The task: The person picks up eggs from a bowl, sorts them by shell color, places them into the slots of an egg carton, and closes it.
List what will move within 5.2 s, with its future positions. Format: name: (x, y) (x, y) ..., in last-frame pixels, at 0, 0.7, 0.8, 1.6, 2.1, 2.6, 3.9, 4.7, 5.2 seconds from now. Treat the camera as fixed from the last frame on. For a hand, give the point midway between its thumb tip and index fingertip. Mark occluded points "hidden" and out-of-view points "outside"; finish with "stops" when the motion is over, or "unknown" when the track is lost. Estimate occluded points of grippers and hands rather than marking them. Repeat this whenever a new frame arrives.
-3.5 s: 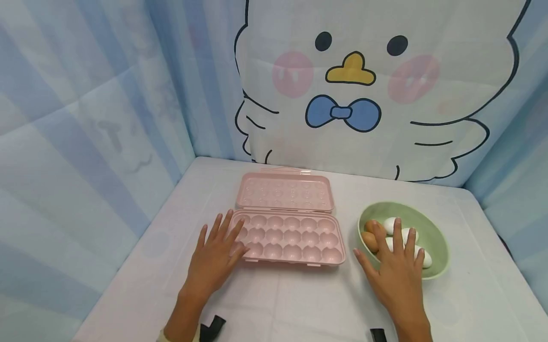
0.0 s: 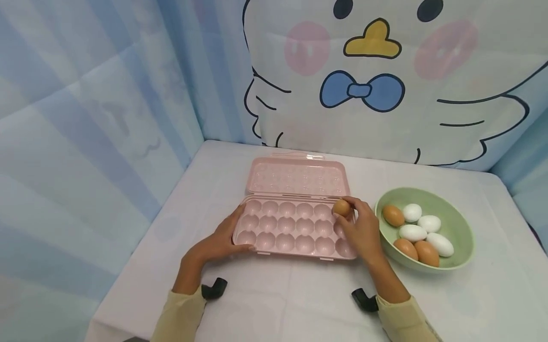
brown egg: (393, 216) (393, 216) (393, 216) (393, 216) (393, 216) (392, 214) (390, 189) (335, 202) (327, 208)
right hand: (342, 206) (340, 208) (340, 208) (349, 201) (404, 197) (397, 208) (387, 186) (334, 201) (326, 207)

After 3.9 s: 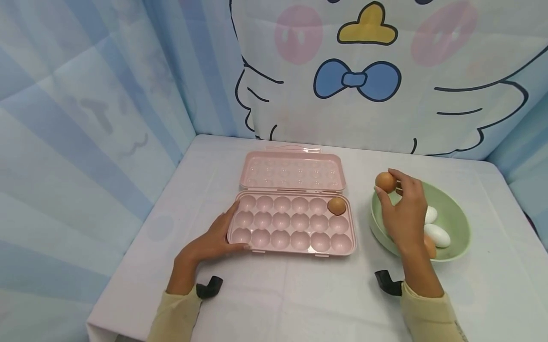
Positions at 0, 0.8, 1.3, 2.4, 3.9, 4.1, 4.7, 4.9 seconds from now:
brown egg: (386, 182) (330, 197) (322, 203) stops
brown egg: (401, 240) (401, 240) (401, 240) (401, 240) (398, 234) (395, 232) (390, 225) (389, 217)
right hand: (383, 179) (330, 196) (321, 202) (323, 201) (395, 231) (392, 234) (387, 225) (383, 217)

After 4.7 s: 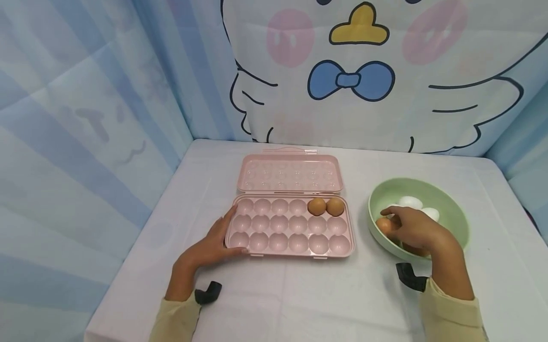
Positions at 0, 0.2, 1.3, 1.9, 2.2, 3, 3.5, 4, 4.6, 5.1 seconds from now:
brown egg: (385, 225) (384, 217) (312, 195) (297, 205) stops
right hand: (384, 225) (380, 218) (311, 196) (295, 204) (298, 206) (310, 199) (354, 207) (407, 232) (407, 237) (405, 238)

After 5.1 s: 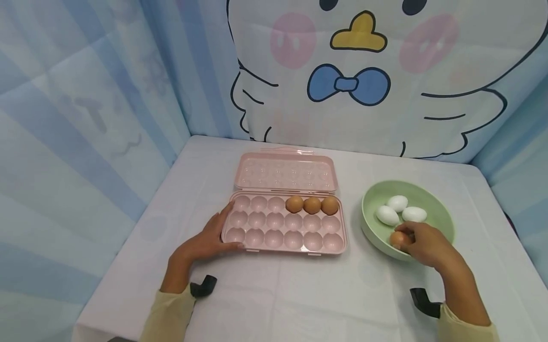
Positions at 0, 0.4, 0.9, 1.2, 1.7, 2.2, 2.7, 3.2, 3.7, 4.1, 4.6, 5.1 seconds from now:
brown egg: (400, 240) (395, 229) (360, 191) (312, 186) (285, 194) (280, 197) (278, 200) stops
white egg: (388, 216) (388, 216) (388, 216) (388, 216) (388, 216) (388, 216) (388, 216) (388, 216) (388, 216) (388, 216) (388, 216) (374, 233)
right hand: (396, 237) (390, 224) (355, 190) (312, 186) (283, 194) (279, 198) (276, 200) (279, 201) (315, 194) (388, 206) (391, 224) (377, 232)

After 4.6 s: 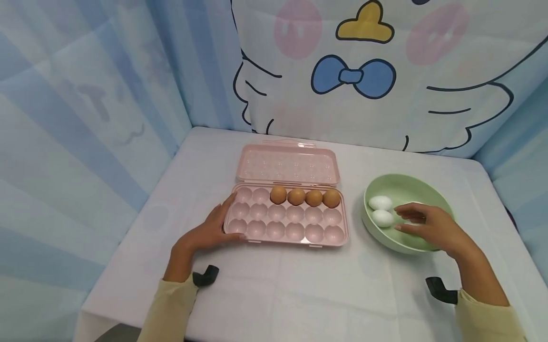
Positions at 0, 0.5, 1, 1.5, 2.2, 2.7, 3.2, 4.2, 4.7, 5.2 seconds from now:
white egg: (383, 219) (381, 225) (378, 211) (363, 195) (333, 215) stops
right hand: (393, 218) (379, 226) (376, 211) (361, 192) (335, 213) (335, 213) (333, 213) (338, 204) (359, 190) (377, 196)

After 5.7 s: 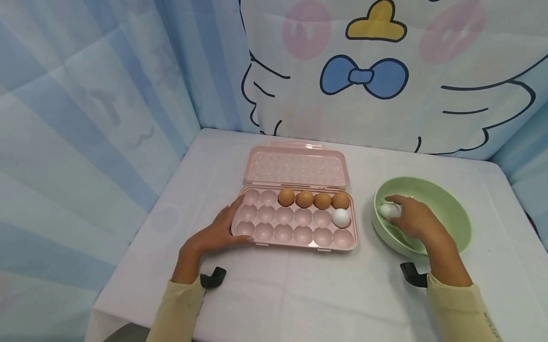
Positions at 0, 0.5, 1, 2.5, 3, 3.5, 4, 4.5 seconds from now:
white egg: (390, 211) (387, 213) (393, 205) (328, 211) (324, 215) stops
right hand: (387, 210) (385, 213) (389, 204) (326, 210) (322, 215) stops

